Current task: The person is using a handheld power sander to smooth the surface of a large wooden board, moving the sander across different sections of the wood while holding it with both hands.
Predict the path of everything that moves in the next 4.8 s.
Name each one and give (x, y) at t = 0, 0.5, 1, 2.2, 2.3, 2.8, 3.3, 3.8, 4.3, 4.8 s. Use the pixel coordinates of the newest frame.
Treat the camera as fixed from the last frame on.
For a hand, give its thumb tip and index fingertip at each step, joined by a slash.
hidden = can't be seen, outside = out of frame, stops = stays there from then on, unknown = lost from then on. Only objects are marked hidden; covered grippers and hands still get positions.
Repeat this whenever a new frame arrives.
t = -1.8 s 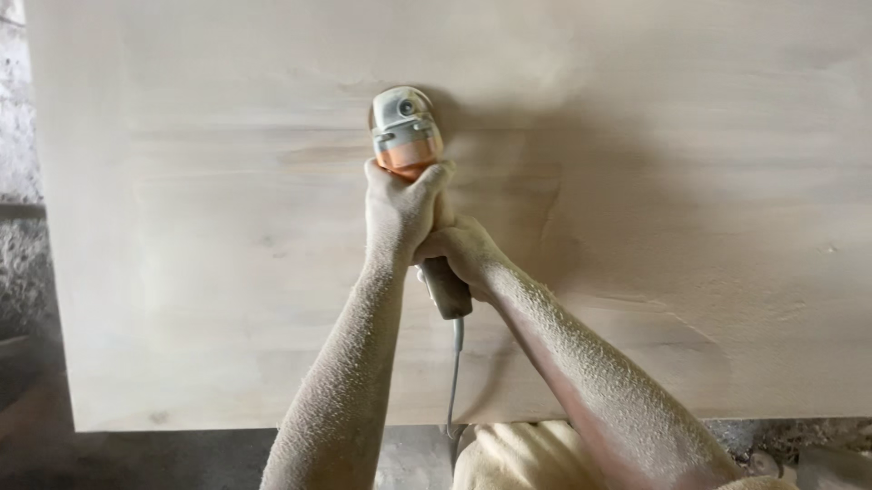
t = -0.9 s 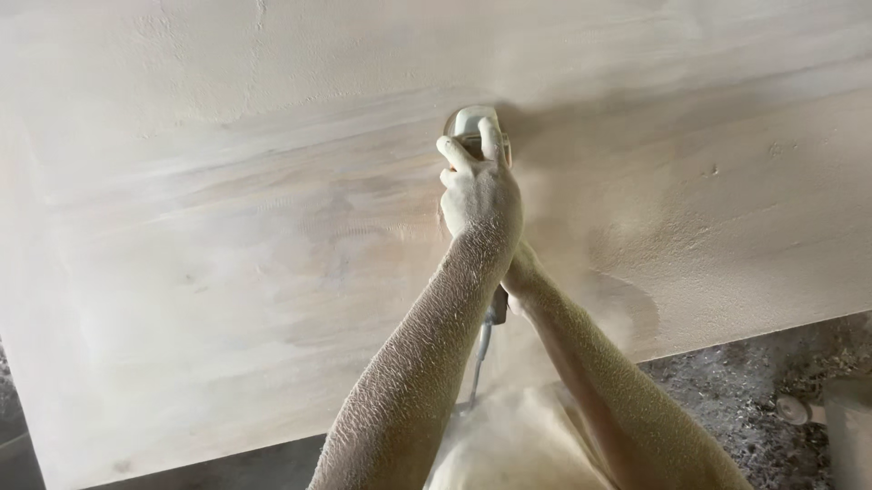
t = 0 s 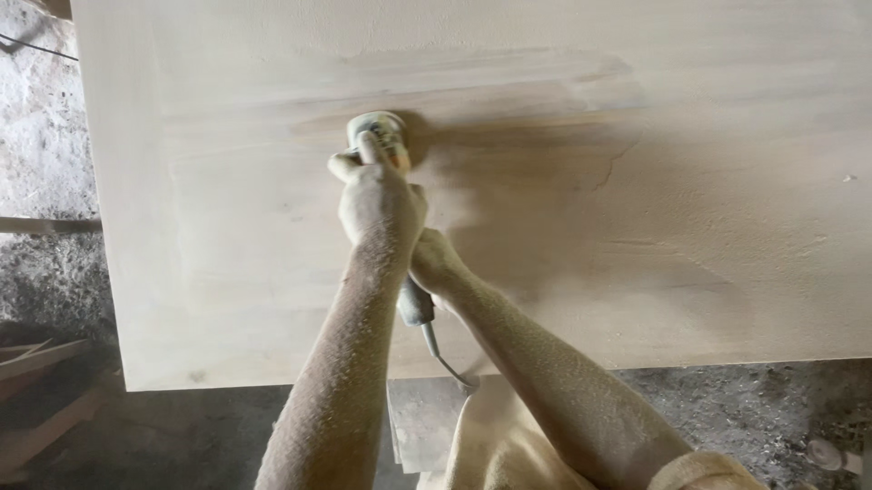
orange and grey power sander: (394, 191) (414, 199) (496, 200) (470, 209) (491, 207) (496, 203) (365, 215) (502, 201) (559, 203) (507, 226)
left hand: (403, 194)/(352, 136) (425, 201)/(373, 143) (508, 199)/(469, 134) (477, 211)/(434, 157) (502, 207)/(461, 152) (506, 200)/(468, 141) (380, 219)/(314, 175) (517, 198)/(480, 134) (573, 204)/(541, 141) (522, 227)/(487, 163)
right hand: (386, 235)/(389, 258) (404, 240)/(400, 265) (481, 242)/(474, 257) (456, 258)/(452, 276) (474, 259)/(471, 266) (481, 244)/(474, 259) (365, 260)/(367, 285) (487, 240)/(492, 223) (539, 245)/(526, 251) (491, 269)/(488, 268)

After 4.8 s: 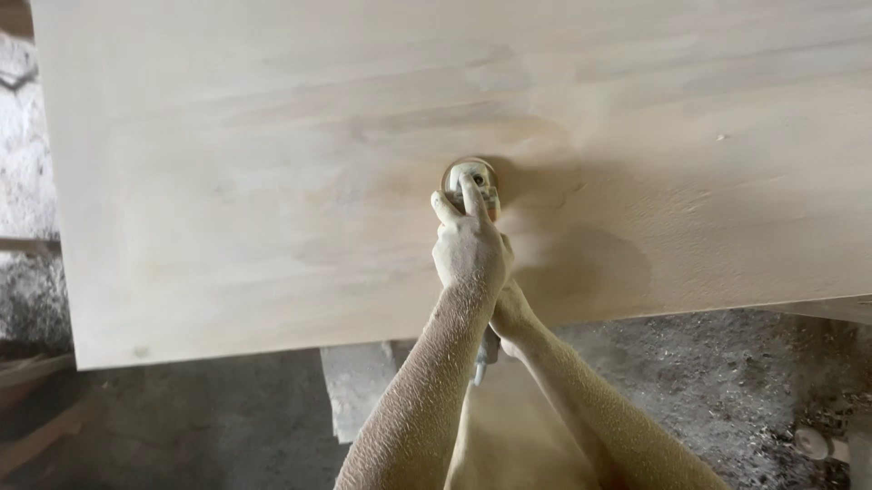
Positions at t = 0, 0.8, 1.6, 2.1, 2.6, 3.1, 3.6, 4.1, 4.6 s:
orange and grey power sander: (477, 234) (366, 249) (477, 251) (459, 251) (379, 275) (414, 279) (538, 260) (491, 267) (377, 315)
left hand: (491, 235)/(452, 174) (374, 248)/(320, 199) (489, 253)/(454, 197) (468, 249)/(427, 198) (389, 276)/(339, 233) (423, 285)/(384, 234) (550, 268)/(524, 212) (504, 268)/(468, 216) (391, 314)/(340, 280)
right hand: (463, 277)/(462, 275) (359, 292)/(361, 309) (466, 291)/(461, 294) (451, 292)/(446, 305) (375, 319)/(379, 332) (406, 322)/(406, 333) (521, 305)/(512, 313) (485, 305)/(476, 322) (371, 365)/(381, 373)

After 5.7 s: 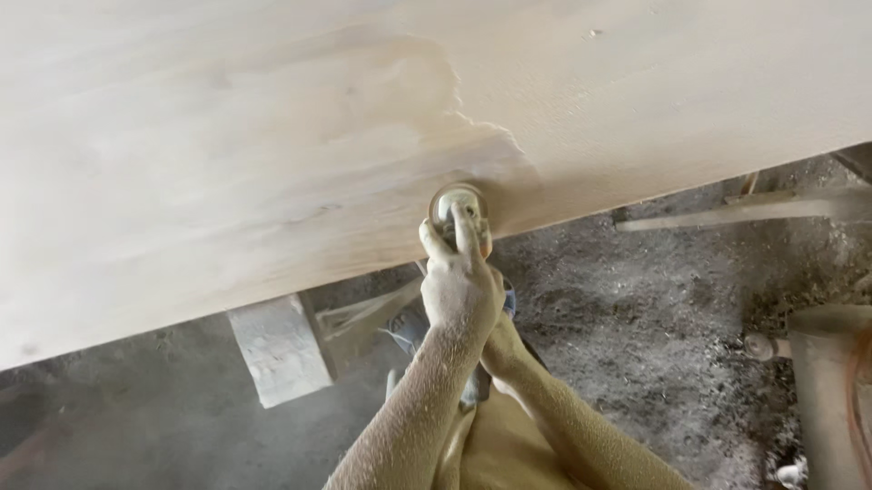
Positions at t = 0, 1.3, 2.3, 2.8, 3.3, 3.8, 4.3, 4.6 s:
orange and grey power sander: (466, 261) (454, 238) (319, 314) (403, 303) (496, 280) (520, 277) (411, 294) (357, 300)
left hand: (479, 269)/(446, 204) (471, 238)/(428, 175) (331, 309)/(271, 266) (413, 307)/(365, 254) (511, 289)/(478, 228) (536, 281)/(508, 216) (418, 298)/(375, 243) (371, 288)/(313, 247)
right hand: (457, 302)/(460, 286) (447, 275)/(442, 288) (317, 357)/(325, 363) (401, 345)/(405, 352) (489, 320)/(495, 301) (504, 321)/(500, 315) (408, 339)/(417, 331) (361, 343)/(368, 352)

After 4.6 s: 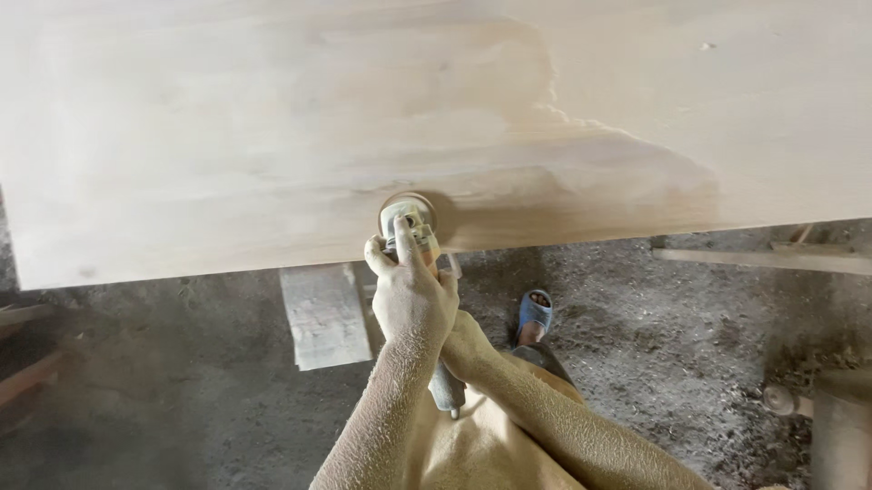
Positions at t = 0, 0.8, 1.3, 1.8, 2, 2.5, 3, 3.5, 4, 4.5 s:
orange and grey power sander: (422, 275) (579, 253) (542, 232) (427, 259) (357, 285) (308, 356) (357, 364) (382, 350) (426, 354) (404, 373)
left hand: (442, 263)/(389, 214) (598, 265)/(580, 193) (579, 244)/(503, 216) (449, 268)/(448, 249) (381, 299)/(380, 276) (337, 365)/(332, 347) (385, 377)/(374, 366) (418, 358)/(401, 348) (461, 364)/(438, 352) (433, 371)/(409, 363)
right hand: (420, 320)/(421, 331) (560, 284)/(552, 277) (536, 294)/(533, 287) (477, 346)/(470, 307) (557, 319)/(549, 297) (618, 415)/(617, 412) (638, 364)/(639, 364) (683, 324)/(686, 324) (677, 345)/(658, 317) (595, 295)/(590, 281)

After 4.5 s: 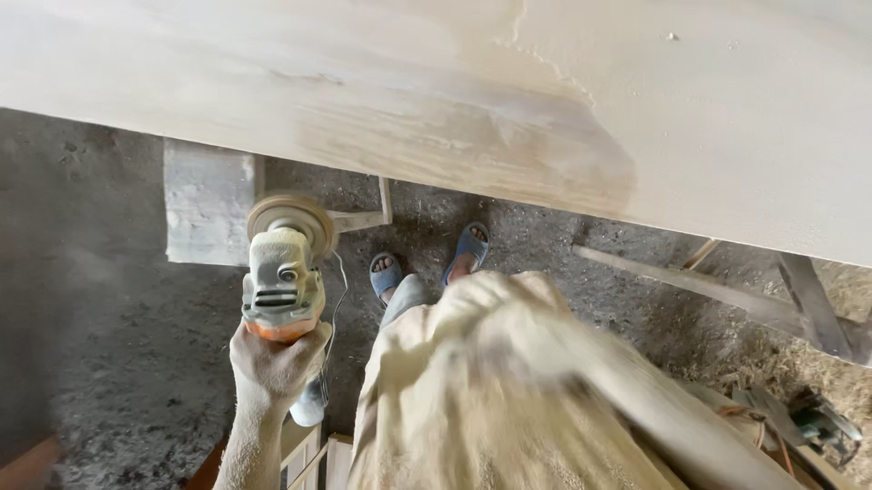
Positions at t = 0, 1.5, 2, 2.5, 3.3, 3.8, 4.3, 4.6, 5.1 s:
orange and grey power sander: (286, 316) (282, 300) (337, 228) (411, 140) (380, 207) (449, 231) (438, 236) (433, 235) (402, 233)
left hand: (319, 322)/(296, 306) (302, 304)/(283, 284) (364, 240)/(351, 224) (417, 190)/(397, 144) (401, 204)/(400, 192) (464, 209)/(456, 219) (449, 212)/(437, 212) (437, 211)/(426, 212) (402, 207)/(398, 209)
right hand: (515, 288)/(516, 272) (604, 360)/(595, 361) (490, 341)/(486, 320) (362, 263)/(381, 218) (367, 271)/(380, 235) (464, 264)/(433, 278) (456, 270)/(434, 272) (453, 271)/(431, 278) (423, 271)/(419, 272)

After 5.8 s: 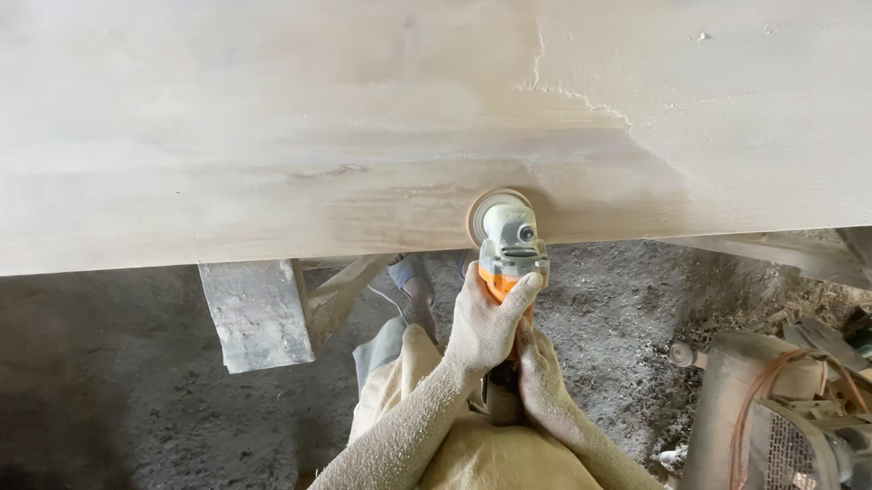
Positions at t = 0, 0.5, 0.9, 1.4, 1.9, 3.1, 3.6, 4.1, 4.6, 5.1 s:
orange and grey power sander: (510, 289) (518, 291) (469, 290) (449, 283) (477, 274) (428, 278) (417, 275) (444, 266) (534, 258) (541, 257)
left hand: (534, 280)/(505, 275) (545, 284)/(514, 272) (486, 279)/(465, 272) (460, 268)/(447, 258) (496, 260)/(480, 242) (442, 263)/(426, 248) (424, 260)/(406, 245) (460, 250)/(444, 234) (570, 247)/(540, 225) (579, 248)/(546, 228)
right hand: (527, 323)/(497, 325) (533, 325)/(504, 333) (492, 316)/(472, 318) (469, 310)/(453, 312) (495, 303)/(477, 309) (458, 302)/(449, 305) (441, 297)/(431, 301) (464, 291)/(453, 294) (547, 287)/(519, 295) (554, 291)/(525, 303)

